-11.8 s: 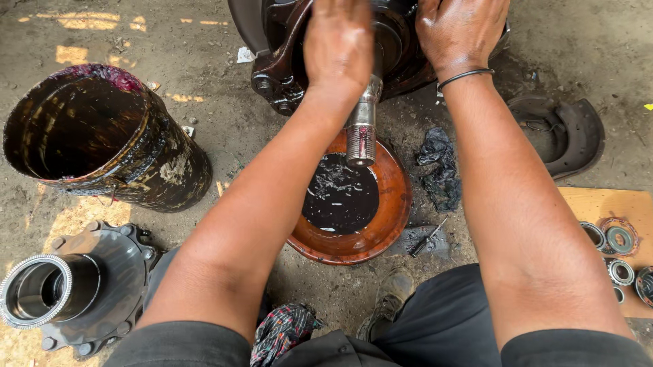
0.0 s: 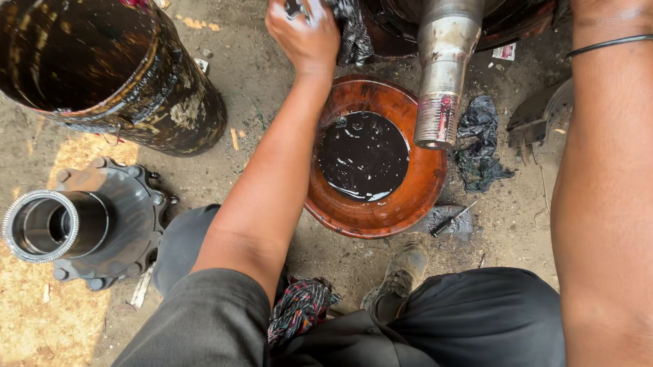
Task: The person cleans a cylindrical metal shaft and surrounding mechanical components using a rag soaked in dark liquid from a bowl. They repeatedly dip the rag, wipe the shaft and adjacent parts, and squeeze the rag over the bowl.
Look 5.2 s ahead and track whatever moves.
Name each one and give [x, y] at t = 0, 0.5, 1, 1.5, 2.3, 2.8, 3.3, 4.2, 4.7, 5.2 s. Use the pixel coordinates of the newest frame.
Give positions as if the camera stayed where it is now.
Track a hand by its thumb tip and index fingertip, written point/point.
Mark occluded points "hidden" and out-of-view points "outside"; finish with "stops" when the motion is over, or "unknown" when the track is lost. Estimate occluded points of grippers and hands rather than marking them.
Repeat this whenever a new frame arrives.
dark soaked rag: [345, 29] [352, 22] [344, 43] [353, 91] [367, 128] [362, 127] [344, 100] hidden hidden outside
left hand: outside [339, 18]/outside [310, 50]/[333, 51] [348, 78]/[351, 76] [362, 112]/[368, 113] [363, 99]/[363, 107] [349, 41]/[362, 66] outside outside outside

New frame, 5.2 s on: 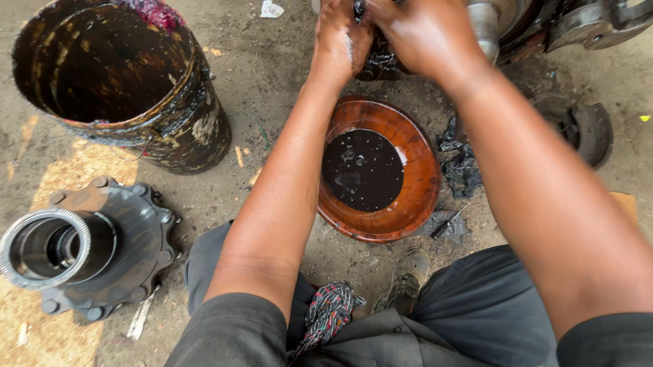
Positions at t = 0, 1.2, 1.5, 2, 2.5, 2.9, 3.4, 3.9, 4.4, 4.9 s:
dark soaked rag: [361, 12] hidden hidden hidden hidden [358, 82] [366, 86] [350, 92] [344, 84] [337, 75]
short steel pin: [369, 68] [369, 68] [369, 68] [369, 68] [369, 68] [369, 68] [369, 68] [369, 68] [367, 73] [360, 106]
left hand: [369, 10]/outside [342, 21]/[358, 25] [333, 12]/[347, 13] [336, 30]/[350, 28] [326, 22]/[330, 25] [343, 60]/[348, 58] [358, 75]/[355, 51] [345, 62]/[348, 44] [344, 70]/[350, 51] [346, 36]/[344, 48]

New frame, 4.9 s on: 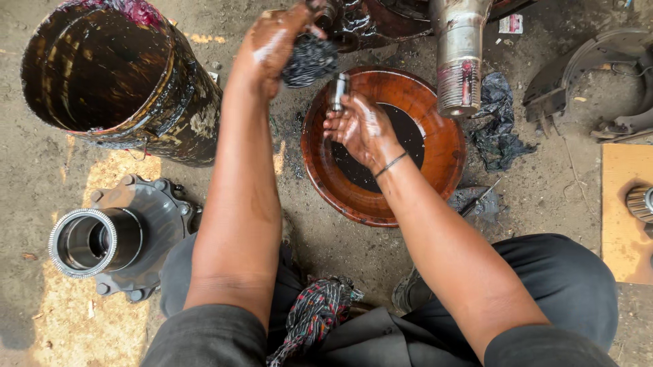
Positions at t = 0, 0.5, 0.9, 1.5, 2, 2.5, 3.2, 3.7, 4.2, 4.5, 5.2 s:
dark soaked rag: [308, 61] [344, 61] [336, 65] [326, 71] [345, 63] [346, 23] [351, 12] [336, 19] [349, 37] [341, 29] [386, 107]
short steel pin: [340, 92] [368, 104] [372, 120] hidden hidden hidden hidden hidden hidden hidden hidden
short steel pin: [324, 17] [325, 21] [348, 106] hidden hidden hidden hidden hidden hidden hidden hidden
left hand: [310, 16]/[313, 30] [336, 17]/[320, 54] [365, 117]/[349, 113] [316, 66]/[311, 56] [336, 46]/[342, 47] [326, 16]/outside [339, 22]/[339, 46] [322, 18]/[338, 34] [320, 15]/[335, 28] [322, 22]/[333, 44] [349, 36]/[339, 26]
right hand: [351, 93]/[342, 95] [367, 79]/[364, 87] [365, 100]/[362, 108] [369, 196]/[372, 188] [339, 83]/[339, 62] [345, 46]/[357, 16] [357, 38]/[361, 13] [350, 37]/[354, 13] [351, 60]/[354, 35] [354, 55]/[358, 35] [391, 118]/[399, 104]

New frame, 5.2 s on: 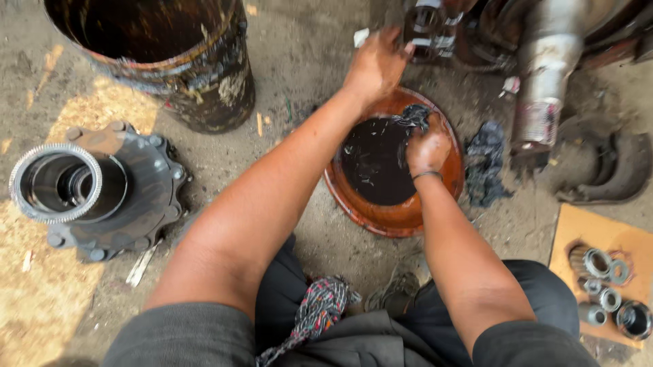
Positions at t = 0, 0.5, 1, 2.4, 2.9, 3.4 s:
dark soaked rag: [414, 117] [377, 183] [403, 180] [438, 70] [468, 71] [437, 75]
left hand: [413, 38]/[403, 26] [416, 35]/[393, 32] [415, 34]/[400, 25] [406, 15]/[390, 22] [405, 19]/[393, 24] [411, 21]/[400, 23]
right hand: [416, 128]/[427, 117] [385, 188]/[390, 170] [382, 191]/[386, 185] [443, 65]/[451, 69] [465, 57]/[471, 63] [449, 64]/[446, 75]

